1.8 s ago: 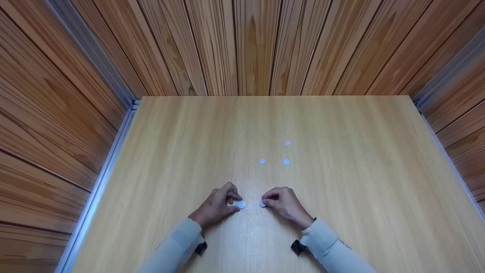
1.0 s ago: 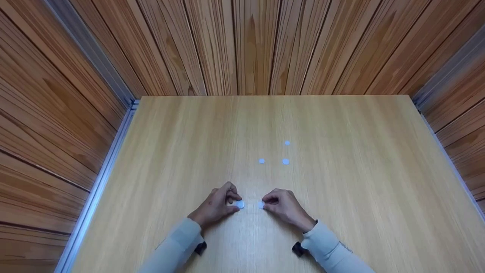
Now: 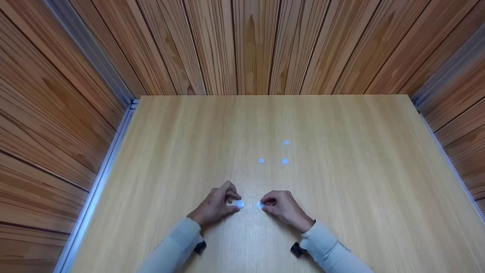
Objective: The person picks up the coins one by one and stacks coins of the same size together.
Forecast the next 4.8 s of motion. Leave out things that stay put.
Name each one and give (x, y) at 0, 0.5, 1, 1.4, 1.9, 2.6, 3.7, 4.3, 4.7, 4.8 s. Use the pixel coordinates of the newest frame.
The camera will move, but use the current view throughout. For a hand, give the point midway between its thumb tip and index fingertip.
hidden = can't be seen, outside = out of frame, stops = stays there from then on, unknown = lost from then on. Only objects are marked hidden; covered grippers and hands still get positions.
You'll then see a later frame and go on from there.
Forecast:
left hand: (242, 202) (245, 201) (252, 201) (258, 202) (261, 203) stops
right hand: (265, 206) (264, 207) (264, 207) (266, 206) (271, 202) (283, 180) (288, 161) (287, 162) stops

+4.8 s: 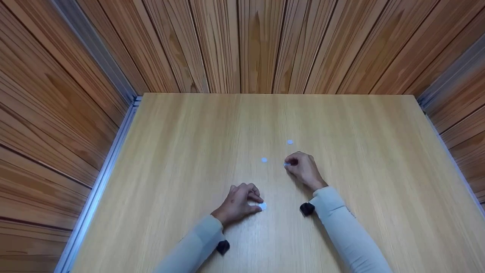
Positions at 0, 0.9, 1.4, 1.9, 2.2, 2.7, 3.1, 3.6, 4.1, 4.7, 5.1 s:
medium silver coin: (287, 165) (287, 169) (287, 169) (286, 172) (286, 174) (284, 179) (284, 183) (280, 190) (277, 196) (273, 201) (272, 203)
right hand: (289, 165) (288, 170) (290, 169) (289, 172) (289, 175) (287, 180) (286, 184) (283, 191) (279, 196) (275, 201) (274, 203)

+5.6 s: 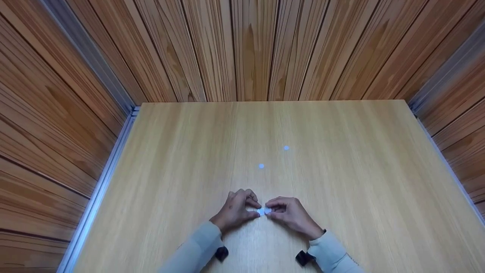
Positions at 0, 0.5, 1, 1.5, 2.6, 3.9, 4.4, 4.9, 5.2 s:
right hand: (271, 212) (268, 213) (266, 213) (266, 214) (268, 214) (267, 213) (272, 207) (275, 198) (275, 192)

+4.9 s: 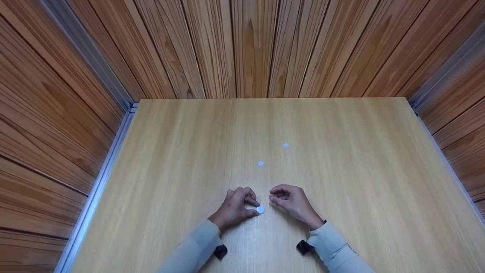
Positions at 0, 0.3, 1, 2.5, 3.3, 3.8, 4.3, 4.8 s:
small silver coin: (261, 164) (261, 164) (261, 164) (261, 164) (261, 163) (262, 165) (263, 168) (269, 177)
right hand: (274, 197) (274, 190) (274, 177) (267, 164) (264, 163) (263, 164) (265, 167) (272, 176)

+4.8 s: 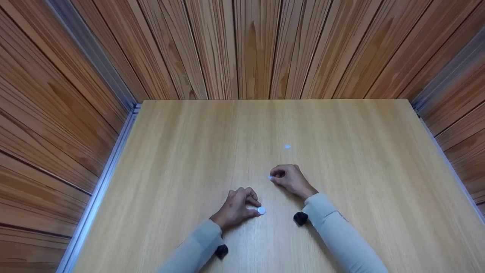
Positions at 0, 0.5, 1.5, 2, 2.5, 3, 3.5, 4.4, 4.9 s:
small silver coin: (271, 177) (275, 185) (282, 202) (282, 209) stops
left hand: (263, 207) (263, 207) (263, 206) (262, 207) (264, 207) (272, 208) (280, 208) (284, 208) (284, 208)
right hand: (273, 177) (278, 185) (285, 203) (284, 210) stops

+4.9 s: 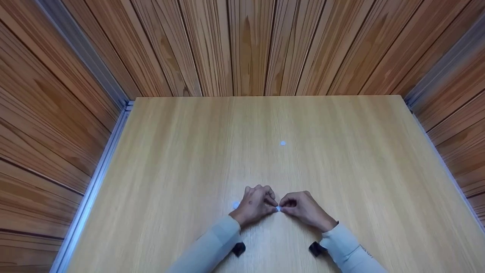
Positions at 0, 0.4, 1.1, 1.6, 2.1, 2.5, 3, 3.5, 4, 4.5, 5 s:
right hand: (283, 209) (283, 208) (291, 192) (292, 181) (290, 169) (290, 160) (290, 147) (287, 143) (286, 144) (286, 148) (286, 152)

